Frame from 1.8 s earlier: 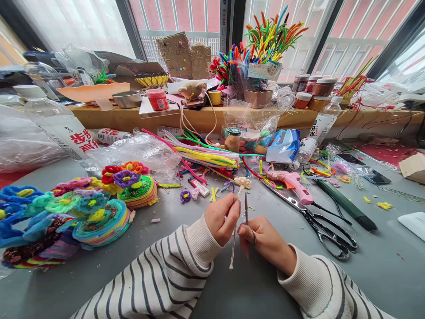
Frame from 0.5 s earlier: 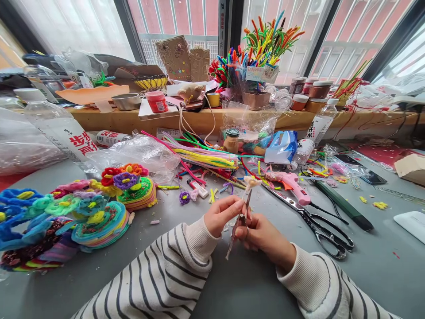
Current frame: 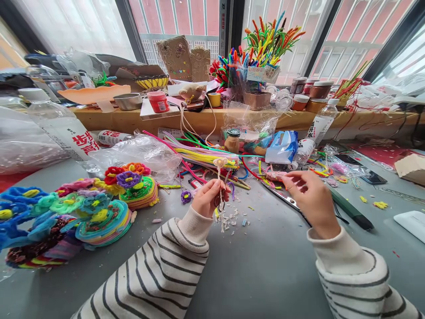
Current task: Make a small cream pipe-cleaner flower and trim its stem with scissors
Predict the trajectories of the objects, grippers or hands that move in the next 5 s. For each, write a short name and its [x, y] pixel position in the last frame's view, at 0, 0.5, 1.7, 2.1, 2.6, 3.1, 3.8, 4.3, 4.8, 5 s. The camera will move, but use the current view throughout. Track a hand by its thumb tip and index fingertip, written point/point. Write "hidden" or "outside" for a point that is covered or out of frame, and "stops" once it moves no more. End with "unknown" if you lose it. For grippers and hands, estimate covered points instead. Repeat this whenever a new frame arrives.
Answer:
cream pipe-cleaner flower: [220, 187] [221, 189] [223, 190] [223, 191] [222, 191] [207, 181] stops
small silver scissors: [222, 197] [222, 199] [223, 200] [223, 200] [223, 201] [209, 191] stops
left hand: [224, 182]/[222, 189] [226, 184]/[224, 191] [226, 185]/[224, 192] [228, 185]/[225, 192] [227, 186]/[225, 192] [210, 176]/[210, 182] stops
right hand: [283, 179]/[285, 178] [285, 187]/[292, 185] [283, 186]/[295, 176] [283, 186]/[293, 176] [284, 183]/[294, 175] [285, 181]/[291, 172] [288, 176]/[283, 180] [287, 183]/[283, 181] [286, 181]/[285, 180] [281, 184]/[285, 191]

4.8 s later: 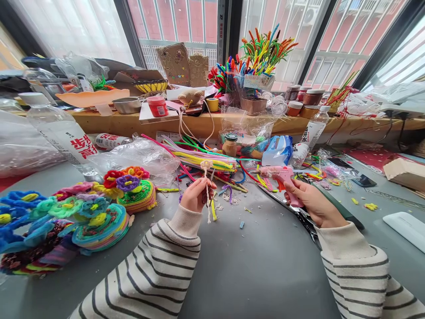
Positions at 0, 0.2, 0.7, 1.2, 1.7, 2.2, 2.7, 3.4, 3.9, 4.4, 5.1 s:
cream pipe-cleaner flower: [207, 184] [208, 185] [208, 184] [194, 177] [193, 177] [193, 178] [193, 178] [195, 180] stops
small silver scissors: [209, 195] [209, 194] [209, 195] [198, 188] [196, 189] [196, 189] [195, 190] [198, 191] stops
pink hot glue gun: [285, 179] [280, 181] [276, 186] [275, 186] [280, 188] [279, 188] [277, 184] [283, 187] stops
left hand: [210, 179]/[208, 186] [212, 178]/[210, 186] [210, 179]/[210, 185] [195, 172]/[197, 179] [193, 173]/[195, 179] [191, 173]/[194, 180] [194, 175]/[195, 180] [195, 176]/[197, 181] [197, 175]/[198, 181] stops
right hand: [282, 183]/[281, 183] [277, 187]/[282, 194] [278, 187]/[280, 193] [279, 184]/[283, 181] [295, 179]/[295, 181] [286, 202]/[285, 187] [287, 189]/[294, 175] [257, 200]/[247, 196] [252, 200]/[251, 203] [237, 190]/[232, 188] [233, 184]/[234, 188]

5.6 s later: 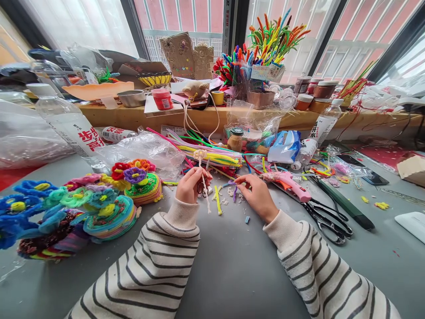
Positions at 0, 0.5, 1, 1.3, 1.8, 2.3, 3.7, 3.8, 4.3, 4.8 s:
short purple pipe-cleaner piece: [235, 191] [233, 193] [231, 195] [231, 195] [231, 193] [226, 175] [229, 182] stops
right hand: [238, 185]/[235, 184] [229, 194]/[230, 195] [229, 190]/[224, 188] [237, 186]/[226, 178] [242, 189]/[231, 191] [239, 188]/[225, 178] [242, 187]/[234, 183] [240, 188]/[232, 186] [231, 198]/[220, 195] [255, 181]/[246, 184]

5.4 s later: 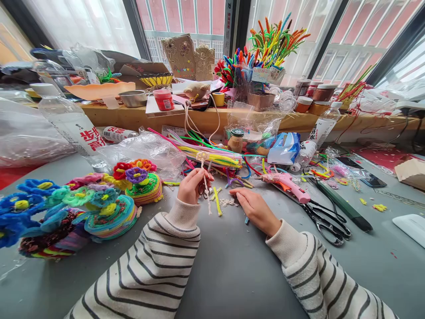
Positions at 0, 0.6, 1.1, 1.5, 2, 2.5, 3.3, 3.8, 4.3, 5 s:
right hand: [237, 194]/[228, 193] [249, 202]/[248, 205] [242, 197]/[230, 196] [241, 196]/[230, 196] [236, 199]/[226, 197] [228, 210]/[220, 206] [239, 199]/[234, 197] [245, 200]/[235, 193] [233, 207]/[235, 199] [242, 205]/[241, 202]

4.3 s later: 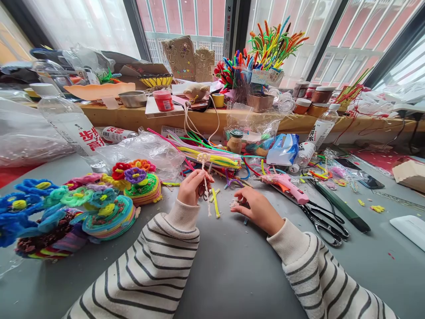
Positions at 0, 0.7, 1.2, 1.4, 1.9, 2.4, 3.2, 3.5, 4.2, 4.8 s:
clump of cream fuzz trimmings: [234, 203] [234, 202] [230, 202] [230, 202] [230, 202] [232, 205] [232, 207] [233, 209] [245, 186] [269, 178]
right hand: [232, 208]/[234, 200] [241, 206]/[240, 203] [240, 210]/[239, 205] [239, 197]/[236, 195] [231, 209]/[224, 195] [235, 208]/[227, 200] [241, 212]/[230, 211] [238, 209]/[232, 210] [249, 188]/[245, 187] [282, 180]/[278, 177]

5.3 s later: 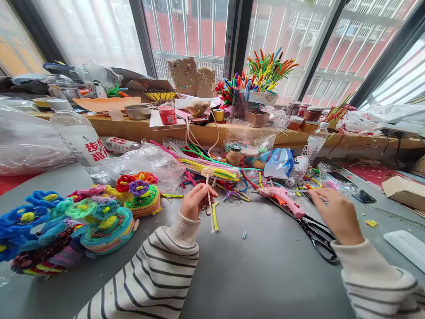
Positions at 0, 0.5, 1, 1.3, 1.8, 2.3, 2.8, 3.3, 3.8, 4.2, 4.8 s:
cream pipe-cleaner flower: [209, 192] [222, 200] [226, 203] [229, 208] [232, 210] [219, 194] [224, 193] [217, 186] [216, 185] [211, 181] [213, 182]
small silver scissors: [209, 203] [222, 208] [227, 213] [230, 217] [234, 211] [235, 211] [233, 213] [232, 214] [236, 214] [228, 221] [255, 202]
left hand: [211, 186]/[211, 193] [227, 196]/[223, 201] [228, 199]/[228, 205] [233, 202]/[231, 209] [236, 204]/[235, 214] [221, 191]/[222, 199] [229, 198]/[226, 199] [221, 192]/[220, 190] [221, 192]/[220, 189] [215, 186]/[215, 183] [216, 188]/[216, 184]
right hand: [308, 189]/[307, 193] [228, 202]/[221, 214] [222, 217]/[219, 220] [221, 218]/[221, 223] [223, 218]/[226, 223] [233, 212]/[228, 226] [223, 224]/[228, 232] [222, 223]/[224, 234] [226, 218]/[229, 231] [225, 233]/[222, 252] [248, 208]/[250, 207]

